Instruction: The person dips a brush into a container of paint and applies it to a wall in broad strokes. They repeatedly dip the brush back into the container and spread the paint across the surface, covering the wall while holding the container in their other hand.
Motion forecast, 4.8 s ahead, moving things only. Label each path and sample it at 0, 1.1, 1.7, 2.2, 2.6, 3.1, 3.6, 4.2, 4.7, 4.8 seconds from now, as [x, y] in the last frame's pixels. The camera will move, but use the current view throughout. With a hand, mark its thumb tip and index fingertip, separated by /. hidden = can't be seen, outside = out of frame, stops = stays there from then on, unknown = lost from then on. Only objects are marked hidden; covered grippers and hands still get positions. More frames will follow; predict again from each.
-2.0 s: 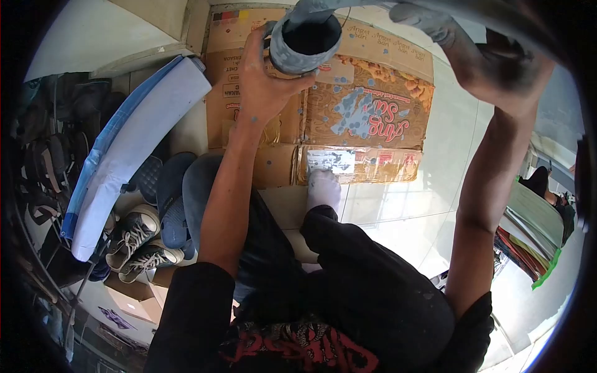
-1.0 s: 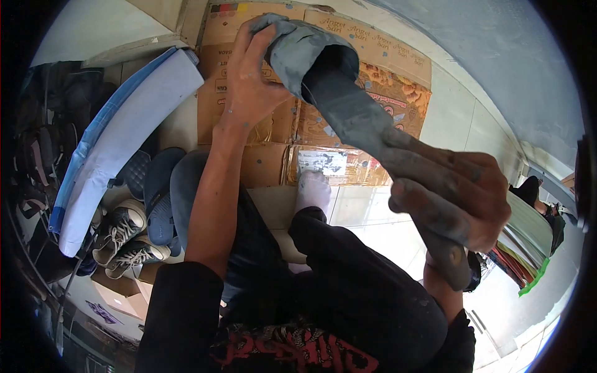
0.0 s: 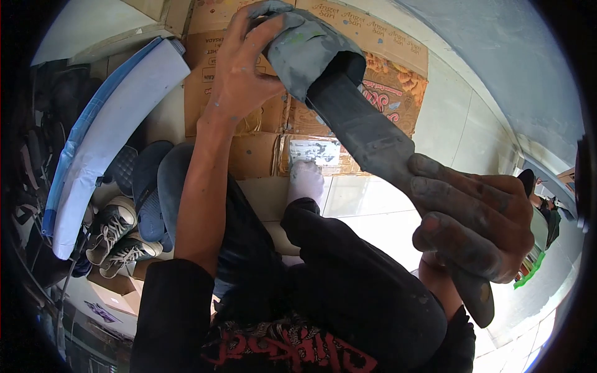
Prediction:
small gray paint container: [312, 53] hidden hidden [238, 75] [262, 131] [260, 129] [267, 128] [262, 127] [262, 135] [256, 132]

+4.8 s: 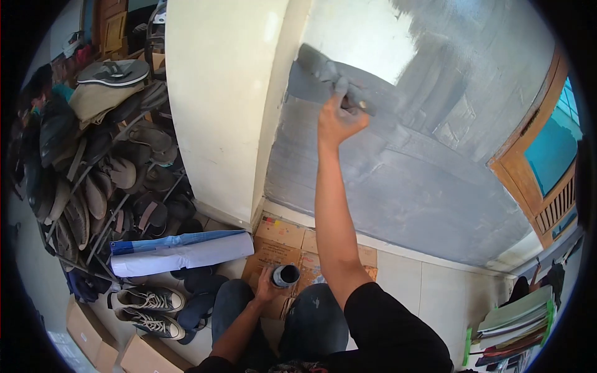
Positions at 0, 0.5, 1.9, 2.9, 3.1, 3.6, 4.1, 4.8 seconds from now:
paint-covered flat brush: [335, 79] [409, 110] [424, 97] [408, 69] [354, 46] [372, 46] [438, 100] [374, 86]
right hand: [345, 83]/[346, 82] [416, 115]/[415, 114] [426, 104]/[431, 101] [414, 76]/[416, 74] [361, 49]/[363, 50] [379, 47]/[379, 48] [443, 108]/[446, 108] [379, 93]/[382, 91]

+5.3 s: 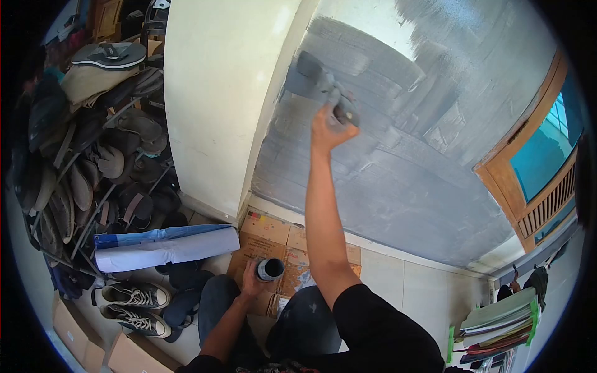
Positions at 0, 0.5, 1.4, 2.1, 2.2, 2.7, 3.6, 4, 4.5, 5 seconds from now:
paint-covered flat brush: [328, 87] [334, 116] [330, 134] [305, 139] [321, 145] [398, 194] [403, 209] [299, 158] [396, 211] [292, 162]
right hand: [333, 96]/[341, 93] [345, 123]/[353, 122] [331, 144]/[343, 142] [303, 152]/[321, 145] [318, 160]/[331, 156] [404, 204]/[406, 205] [408, 215]/[410, 218] [300, 168]/[310, 163] [399, 218]/[400, 220] [297, 172]/[304, 167]

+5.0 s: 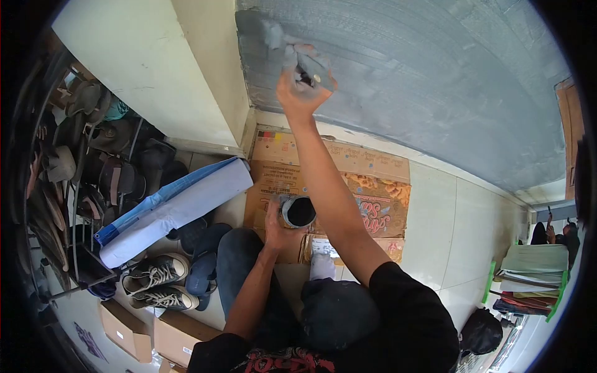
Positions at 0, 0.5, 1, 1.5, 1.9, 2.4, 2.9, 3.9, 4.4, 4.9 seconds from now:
small gray paint container: [298, 213] [302, 215] [294, 212] [301, 215] [295, 212] [299, 214] [287, 209] stops
paint-covered flat brush: [283, 47] [452, 121] [285, 48] [461, 139] [279, 77] [429, 126] [290, 85] [333, 154] [336, 168] [272, 111]
right hand: [297, 61]/[308, 51] [459, 133]/[463, 138] [292, 60]/[302, 54] [467, 148]/[467, 152] [291, 91]/[301, 81] [429, 136]/[436, 144] [295, 103]/[309, 93] [361, 144]/[352, 143] [342, 187]/[343, 187] [279, 134]/[277, 125]

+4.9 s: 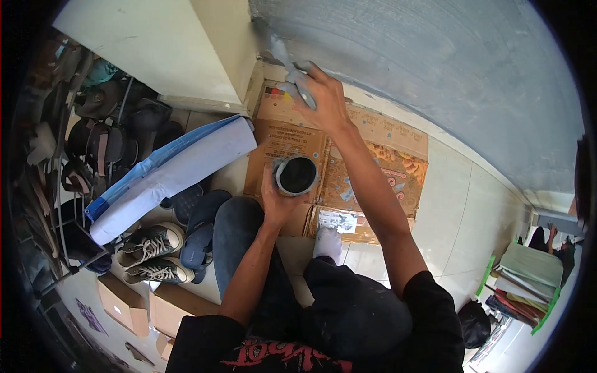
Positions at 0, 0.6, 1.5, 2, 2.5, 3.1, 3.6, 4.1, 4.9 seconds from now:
paint-covered flat brush: [285, 61] [431, 129] [402, 127] [312, 95] [434, 148] [335, 57] [537, 93] hidden hidden
right hand: [292, 89]/[290, 78] [418, 154]/[419, 150] [395, 144]/[397, 139] [321, 123]/[320, 114] [424, 171]/[426, 164] [343, 103]/[343, 86] [522, 157]/[532, 147] unknown

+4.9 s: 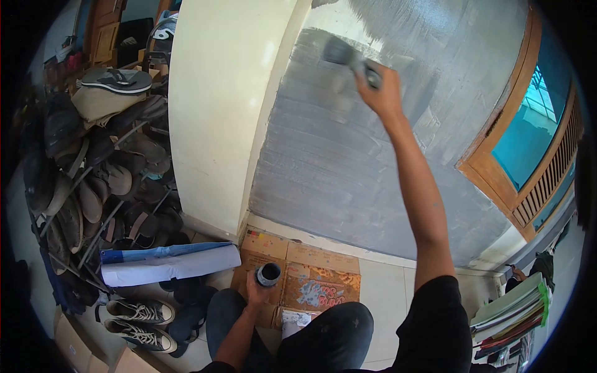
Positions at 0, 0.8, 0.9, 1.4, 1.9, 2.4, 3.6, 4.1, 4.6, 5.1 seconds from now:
paint-covered flat brush: [355, 62] [359, 98] [388, 111] [305, 106] [369, 134] [329, 35] [318, 68] [327, 96] [336, 124] hidden
right hand: [358, 67]/[362, 65] [361, 107]/[365, 104] [383, 118]/[386, 115] [306, 124]/[308, 120] [376, 153]/[373, 144] [332, 38]/[331, 33] [327, 75]/[323, 66] outside [346, 132]/[347, 126] outside

